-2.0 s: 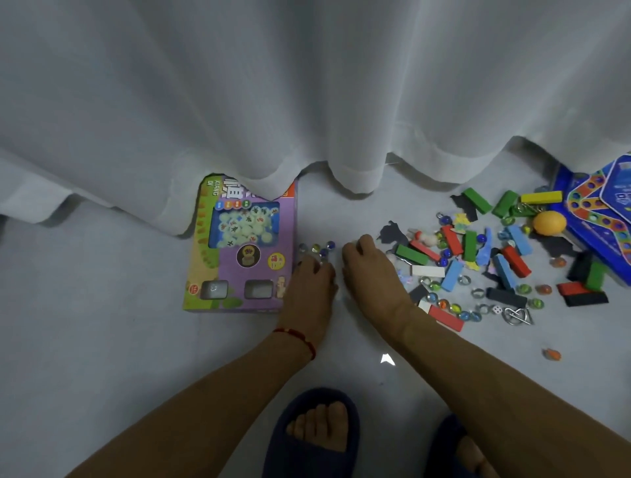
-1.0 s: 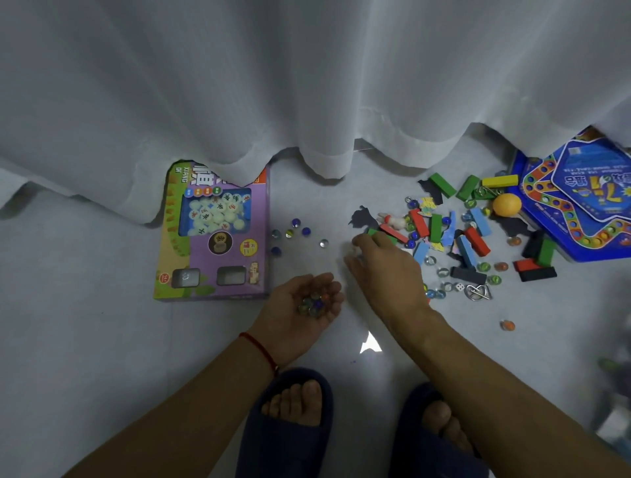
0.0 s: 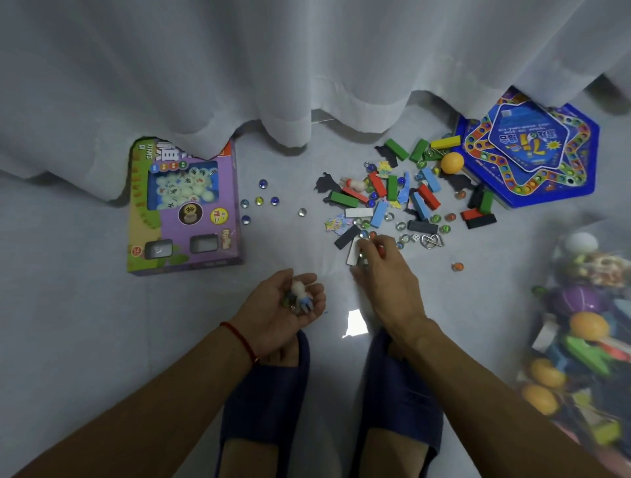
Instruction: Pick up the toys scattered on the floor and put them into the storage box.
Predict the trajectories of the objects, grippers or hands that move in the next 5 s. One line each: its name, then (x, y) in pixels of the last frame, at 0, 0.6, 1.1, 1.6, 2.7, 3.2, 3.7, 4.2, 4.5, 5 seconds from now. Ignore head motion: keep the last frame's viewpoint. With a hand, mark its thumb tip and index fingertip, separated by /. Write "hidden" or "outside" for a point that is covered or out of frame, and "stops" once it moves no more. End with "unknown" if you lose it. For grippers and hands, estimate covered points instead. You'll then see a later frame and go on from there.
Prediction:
small white and blue figurine: (301, 296) (313, 299) outside hidden hidden hidden hidden hidden hidden hidden
handful of glass marbles: (291, 301) (303, 304) (624, 290) hidden hidden hidden hidden hidden hidden hidden
red wooden block: (381, 251) (488, 278) outside (562, 456) hidden hidden hidden hidden hidden hidden
left hand: (293, 273)/(316, 280) (305, 274)/(330, 284) outside outside (460, 274)/(475, 256) (453, 270)/(455, 269) (441, 290)/(441, 284) (440, 307)/(442, 302) (437, 315)/(438, 312) (427, 322)/(429, 320)
right hand: (355, 271)/(363, 244) (371, 259)/(369, 250) outside outside (526, 303)/(539, 286) (519, 295)/(529, 282) (525, 307)/(520, 305) (494, 327)/(497, 326) (490, 385)/(517, 348) (492, 360)/(500, 342)

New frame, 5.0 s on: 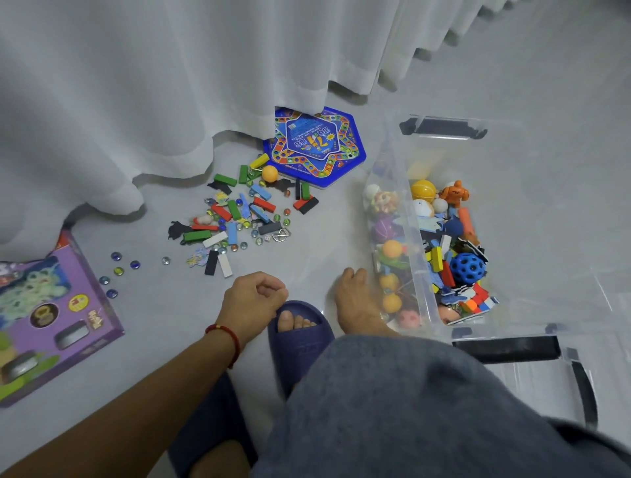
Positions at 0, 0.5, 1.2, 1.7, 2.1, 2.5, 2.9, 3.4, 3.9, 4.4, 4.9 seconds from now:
white wooden block: (215, 239) (215, 239) (215, 239) (215, 239) hidden hidden hidden (208, 226) (329, 152) hidden hidden
red wooden block: (204, 227) (204, 227) (204, 227) (204, 227) hidden hidden hidden (202, 218) (317, 131) hidden hidden
bunch of blue and red blocks: (262, 204) (262, 204) (262, 204) (262, 204) (254, 198) (253, 196) (246, 206) (272, 195) (406, 152) hidden hidden
left hand: (284, 291)/(284, 289) (438, 208)/(453, 185) (171, 241)/(185, 228) (215, 250)/(206, 228) (217, 233)/(214, 219) (212, 240)/(208, 225) (212, 243)/(214, 219) (215, 228)/(207, 214) (332, 159)/(335, 152) (353, 196)/(353, 175) (220, 302)/(227, 288)
right hand: (352, 295)/(354, 280) (497, 209)/(482, 213) (308, 191)/(311, 196) (256, 218)/(257, 185) (250, 222)/(249, 197) (256, 208)/(252, 192) (260, 216)/(249, 190) (265, 186)/(261, 185) (401, 145)/(388, 142) (498, 182)/(491, 184) (325, 257)/(336, 242)

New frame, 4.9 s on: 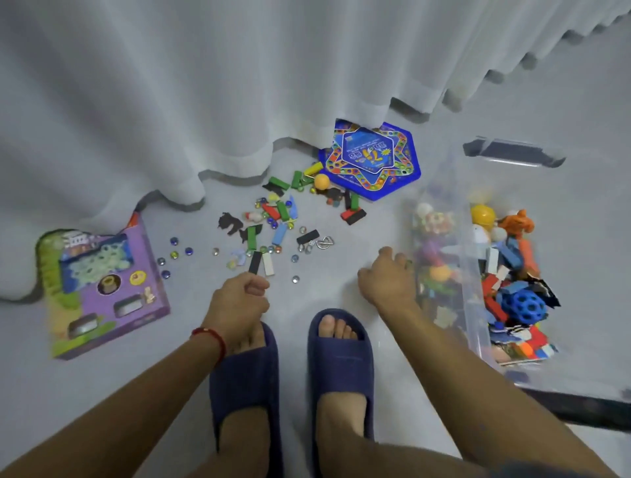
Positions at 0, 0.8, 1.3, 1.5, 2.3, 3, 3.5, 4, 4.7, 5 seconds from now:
metal wire puzzle: (324, 242) (324, 242) hidden hidden hidden (275, 286) (266, 286) (419, 207) hidden hidden
handful of marbles with a die: hidden hidden (273, 299) (271, 299) (268, 295) (270, 297) (256, 296) (416, 216) hidden hidden
left hand: (260, 298)/(268, 286) (293, 272)/(300, 275) (274, 280)/(289, 283) (272, 278)/(288, 282) (266, 276)/(283, 278) (265, 275)/(286, 275) (249, 275)/(272, 277) (430, 176)/(453, 194) (365, 204)/(370, 213) (240, 246)/(246, 248)
right hand: (367, 271)/(380, 257) (316, 263)/(314, 258) (308, 251)/(303, 236) (305, 259)/(301, 243) (299, 245)/(302, 235) (269, 265)/(270, 267) (287, 260)/(289, 258) (454, 194)/(451, 184) (554, 221)/(520, 220) (356, 197)/(357, 206)

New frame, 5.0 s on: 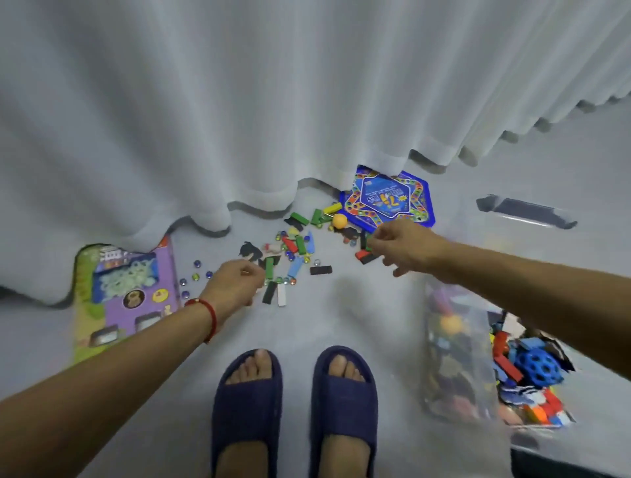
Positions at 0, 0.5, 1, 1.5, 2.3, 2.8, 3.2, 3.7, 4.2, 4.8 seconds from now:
blue glass marbles: (184, 289) hidden hidden hidden (162, 283) (247, 261) (458, 240) hidden hidden hidden
blue and yellow glass marbles: (200, 272) (200, 272) (200, 272) (200, 272) (239, 246) (273, 224) (558, 262) hidden hidden hidden
left hand: (259, 276)/(265, 278) (181, 295)/(182, 287) (180, 291)/(183, 282) (185, 292)/(185, 288) (157, 275)/(166, 273) (244, 252)/(253, 251) (469, 228)/(473, 235) (485, 232)/(495, 224) (272, 276)/(282, 273) (266, 281)/(268, 273)
right hand: (371, 241)/(372, 249) (288, 256)/(283, 242) (225, 283)/(202, 257) (217, 243)/(211, 248) (211, 301)/(202, 284) (273, 220)/(275, 227) (538, 256)/(559, 263) (604, 272)/(564, 274) (387, 228)/(382, 237) (364, 236)/(382, 238)

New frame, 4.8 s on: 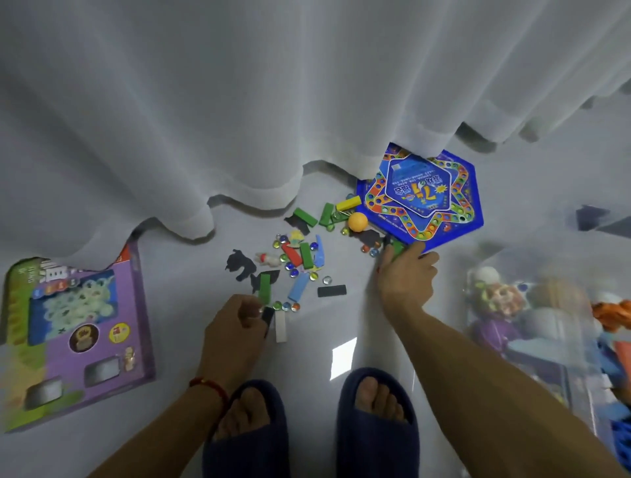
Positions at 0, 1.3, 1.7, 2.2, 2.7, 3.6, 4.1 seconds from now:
bunch of red, green and black blocks: (394, 247) (279, 339) (278, 344) (386, 312) hidden hidden hidden
black wooden block: (331, 291) (331, 291) (330, 290) (452, 281) hidden hidden hidden
left hand: (260, 317)/(262, 305) (286, 309)/(305, 308) (286, 315)/(290, 318) (399, 275)/(426, 289) outside (272, 336)/(241, 293) (265, 324)/(259, 299)
right hand: (391, 246)/(414, 248) (320, 289)/(327, 267) (327, 290)/(334, 277) (457, 261)/(438, 265) outside (270, 330)/(275, 299) (280, 326)/(279, 305)

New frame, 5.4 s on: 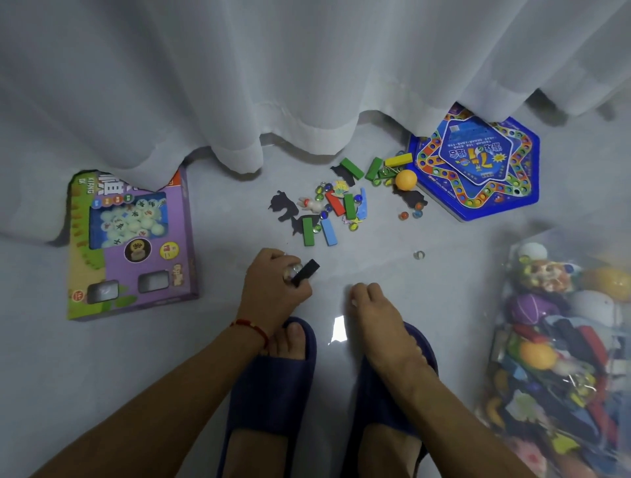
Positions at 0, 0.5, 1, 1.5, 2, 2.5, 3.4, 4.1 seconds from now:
black wooden block: (305, 272) outside hidden hidden hidden hidden hidden hidden
green wooden block: (308, 231) (308, 231) (308, 231) (308, 231) (308, 231) (308, 231) (299, 241) hidden
black animal cutout: (283, 205) (283, 205) (283, 205) (283, 205) (283, 205) (289, 208) (291, 230) (288, 242)
dark flat cutout: (305, 224) (305, 224) (305, 224) (305, 224) (305, 224) (305, 224) (314, 249) (319, 252)
left hand: (304, 281)/(298, 268) outside outside (309, 262)/(312, 246) (301, 244)/(299, 225) (317, 236)/(284, 194) (305, 253)/(287, 221) (294, 249)/(284, 242)
right hand: (357, 318)/(351, 298) outside outside (465, 253)/(492, 242) (482, 256)/(491, 251) (330, 226)/(336, 231) (320, 245)/(336, 248) (314, 261)/(322, 246)

